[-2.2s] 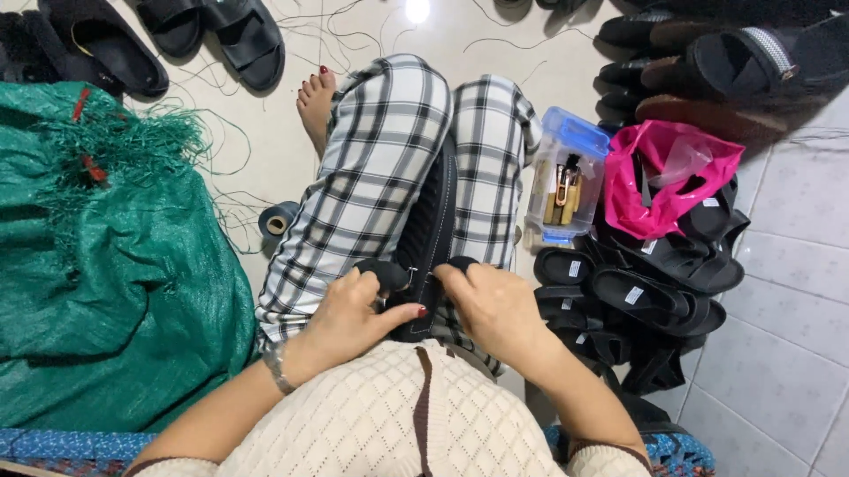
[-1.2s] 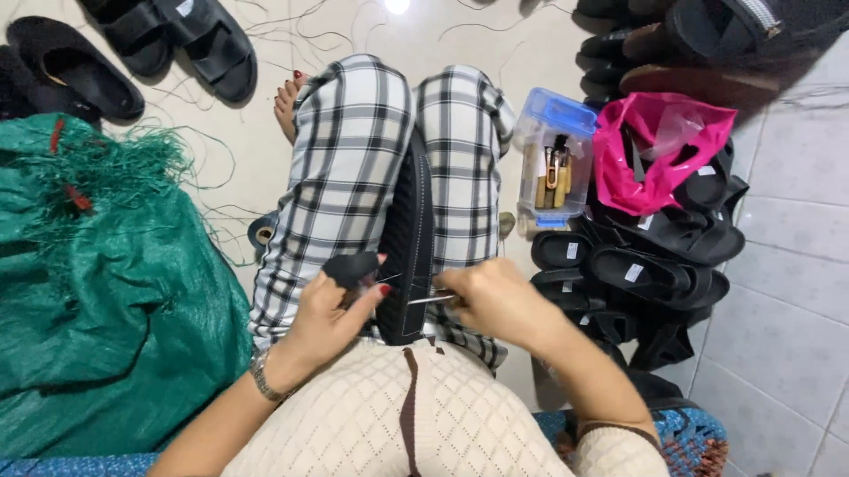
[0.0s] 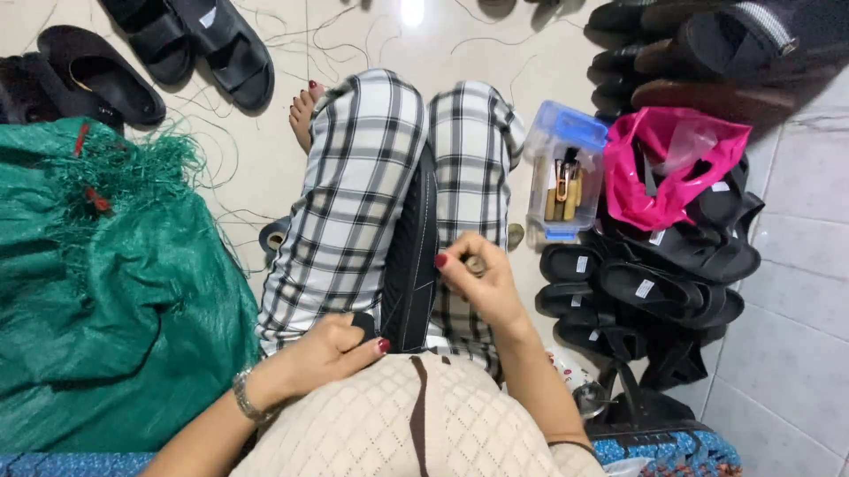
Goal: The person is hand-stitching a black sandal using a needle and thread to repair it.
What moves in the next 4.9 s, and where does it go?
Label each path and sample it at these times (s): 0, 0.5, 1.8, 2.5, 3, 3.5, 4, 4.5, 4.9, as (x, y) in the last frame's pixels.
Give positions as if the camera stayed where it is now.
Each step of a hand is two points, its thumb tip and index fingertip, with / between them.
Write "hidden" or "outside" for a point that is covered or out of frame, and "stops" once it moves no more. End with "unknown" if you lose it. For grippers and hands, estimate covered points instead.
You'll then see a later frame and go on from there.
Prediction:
stitching awl with wooden handle: (472, 265) (456, 280) (434, 277) (486, 300) (475, 282) (486, 284) (472, 299) (483, 254) (463, 269)
thin stitching thread: (414, 289) (390, 281) (397, 281) (411, 277) (418, 278) (419, 276) (415, 284) (416, 285) (384, 271)
left hand: (379, 350)/(337, 363) (378, 306)/(370, 199) (383, 304)/(392, 290) (402, 327)/(372, 243) (421, 327)/(397, 244) (393, 282)/(388, 283) (378, 325)/(340, 331) (385, 341)/(342, 357) (212, 225)/(178, 224)
right hand: (443, 261)/(452, 266) (458, 294)/(430, 267) (435, 282)/(436, 275) (455, 304)/(452, 273) (451, 294)/(458, 299) (484, 264)/(473, 260) (450, 291)/(451, 287) (451, 245)/(452, 254) (464, 289)/(442, 253)

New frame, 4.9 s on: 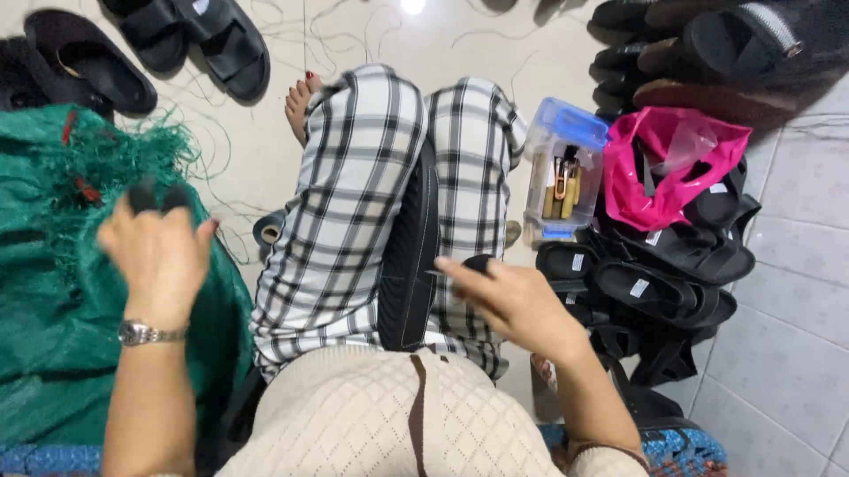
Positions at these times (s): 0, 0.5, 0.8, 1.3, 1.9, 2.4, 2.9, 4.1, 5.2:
stitching awl with wooden handle: (464, 276) (460, 275) (457, 279) (443, 271) (443, 281) (479, 296) (445, 288) (477, 258) (500, 288)
thin stitching thread: (385, 274) (394, 277) (393, 279) (396, 275) (403, 277) (415, 271) (410, 276) (416, 274) (395, 277)
left hand: (213, 225)/(180, 223) (393, 315)/(399, 212) (401, 317)/(413, 222) (390, 277)/(356, 282) (425, 310)/(385, 295) (411, 314)/(376, 274) (396, 293)/(388, 261) (382, 325)/(346, 346) (235, 219)/(187, 221)
right hand: (465, 295)/(444, 259) (463, 294)/(429, 266) (468, 304)/(429, 265) (446, 279)/(444, 266) (456, 289)/(426, 270) (445, 293)/(440, 296) (463, 295)/(457, 286) (450, 246)/(450, 263) (495, 298)/(475, 264)

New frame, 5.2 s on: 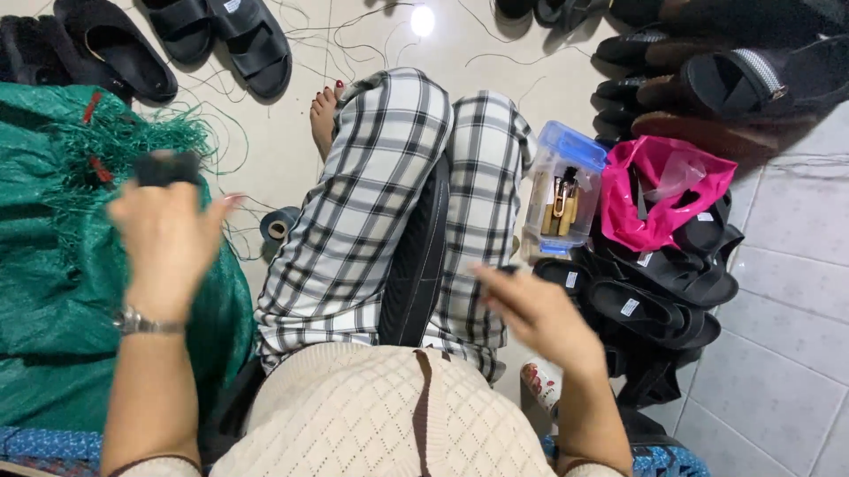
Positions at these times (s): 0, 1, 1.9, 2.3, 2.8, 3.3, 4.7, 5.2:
stitching awl with wooden handle: (501, 289) (456, 287) (448, 273) (445, 272) (512, 310) (484, 284) (495, 236) (546, 258)
thin stitching thread: (398, 276) (407, 279) (406, 282) (413, 271) (421, 272) (432, 277) (431, 267) (410, 268)
left hand: (249, 208)/(201, 207) (407, 325)/(431, 223) (397, 296)/(375, 294) (404, 287)/(405, 265) (408, 308)/(393, 249) (429, 314)/(418, 236) (397, 322)/(358, 338) (55, 201)/(53, 205)
right hand: (496, 298)/(479, 264) (465, 300)/(438, 277) (456, 284)/(453, 274) (453, 280)/(450, 270) (498, 328)/(485, 282) (457, 286)/(465, 277) (464, 216)/(465, 235) (529, 259)/(521, 225)

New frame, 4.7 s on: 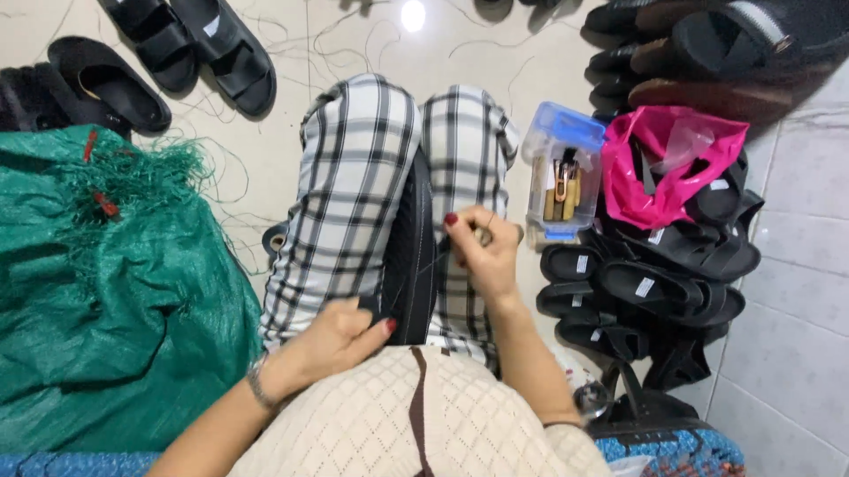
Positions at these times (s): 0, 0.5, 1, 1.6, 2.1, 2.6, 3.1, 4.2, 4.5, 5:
stitching awl with wooden handle: (480, 236) (534, 253) (453, 269) (451, 266) (443, 269) (448, 274) (493, 294) (540, 258) (465, 283) (455, 284)
thin stitching thread: (419, 273) (413, 270) (394, 274) (395, 269) (394, 271) (405, 269) (424, 276) (414, 274) (420, 271) (415, 267)
left hand: (391, 331)/(355, 350) (64, 241)/(63, 245) (99, 211)/(50, 218) (399, 307)/(403, 223) (403, 307)/(407, 216) (366, 301)/(387, 285) (424, 303)/(385, 295) (391, 278)/(357, 255) (400, 297)/(381, 236) (387, 283)/(380, 244)
right hand: (447, 219)/(450, 238) (517, 256)/(505, 223) (456, 280)/(420, 260) (463, 290)/(428, 254) (449, 283)/(426, 261) (451, 281)/(447, 276) (509, 307)/(462, 279) (513, 252)/(513, 238) (462, 280)/(443, 267) (464, 278)/(448, 257)

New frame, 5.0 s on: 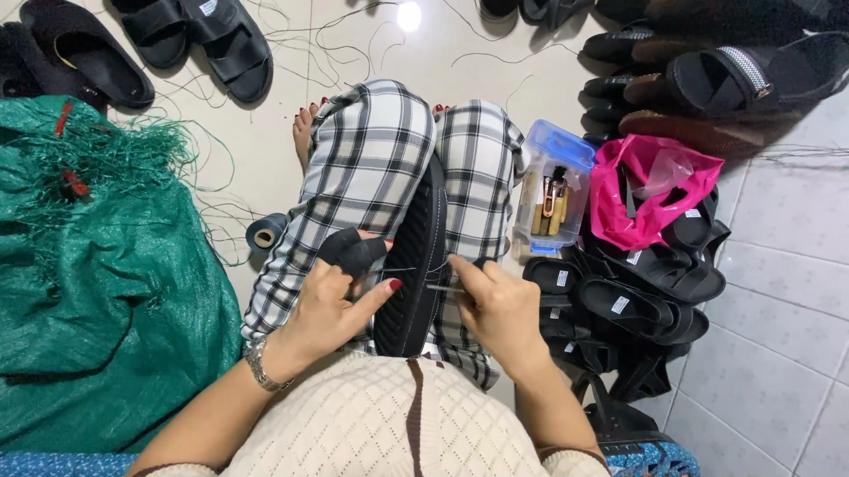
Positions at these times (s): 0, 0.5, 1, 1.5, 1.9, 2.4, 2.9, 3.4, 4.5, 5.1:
stitching awl with wooden handle: (456, 290) (624, 276) (473, 285) (478, 306) (539, 292) (458, 295) (470, 301) (489, 245) (467, 278) (457, 272)
thin stitching thread: (419, 270) (407, 270) (422, 272) (429, 281) (424, 275) (420, 273) (418, 277) (423, 274) (401, 273) (400, 271)
left hand: (391, 284)/(388, 245) (219, 219)/(189, 171) (395, 293)/(386, 252) (420, 323)/(413, 250) (381, 286)/(349, 220) (376, 275)/(368, 269) (383, 308)/(338, 307) (388, 335)/(345, 348) (410, 310)/(420, 220) (415, 307)/(426, 213)
right hand: (465, 285)/(452, 262) (616, 250)/(624, 234) (458, 282)/(464, 276) (449, 305)/(455, 318) (508, 284)/(510, 261) (460, 279)/(452, 265) (449, 292)/(452, 284) (461, 229)/(461, 242) (475, 301)/(443, 261) (462, 285)/(438, 257)

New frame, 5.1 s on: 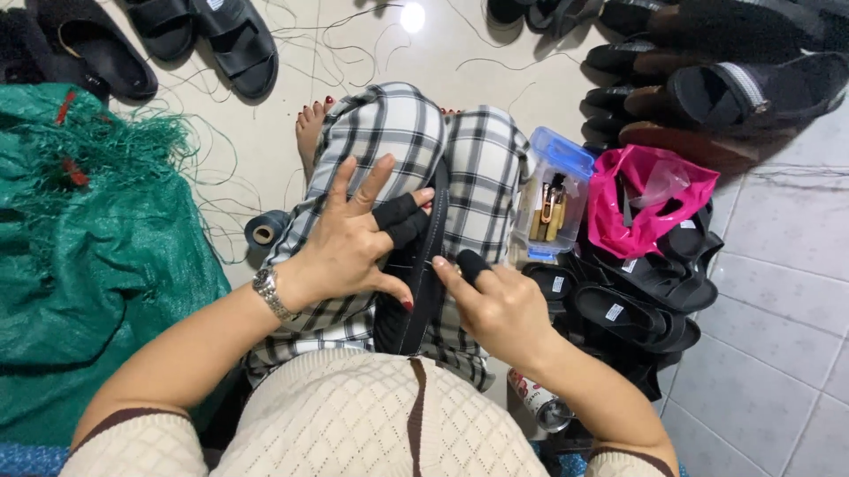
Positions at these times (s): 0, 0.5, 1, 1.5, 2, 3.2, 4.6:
stitching awl with wooden handle: (459, 273) (453, 276) (462, 290) (474, 297) (449, 299) (545, 229) (453, 260)
thin stitching thread: (402, 269) (417, 272) (423, 275) (424, 268) (414, 270) (423, 267) (400, 262)
left hand: (415, 306)/(431, 212) (375, 309)/(395, 295) (431, 307)/(396, 292) (408, 305)/(398, 231) (390, 275)/(370, 288) (307, 323)/(297, 329) (406, 302)/(426, 206)
right hand: (463, 286)/(441, 257) (454, 282)/(453, 272) (481, 300)/(438, 273) (445, 291)/(440, 284) (457, 298)/(449, 273) (522, 229)/(540, 192) (451, 267)/(431, 254)

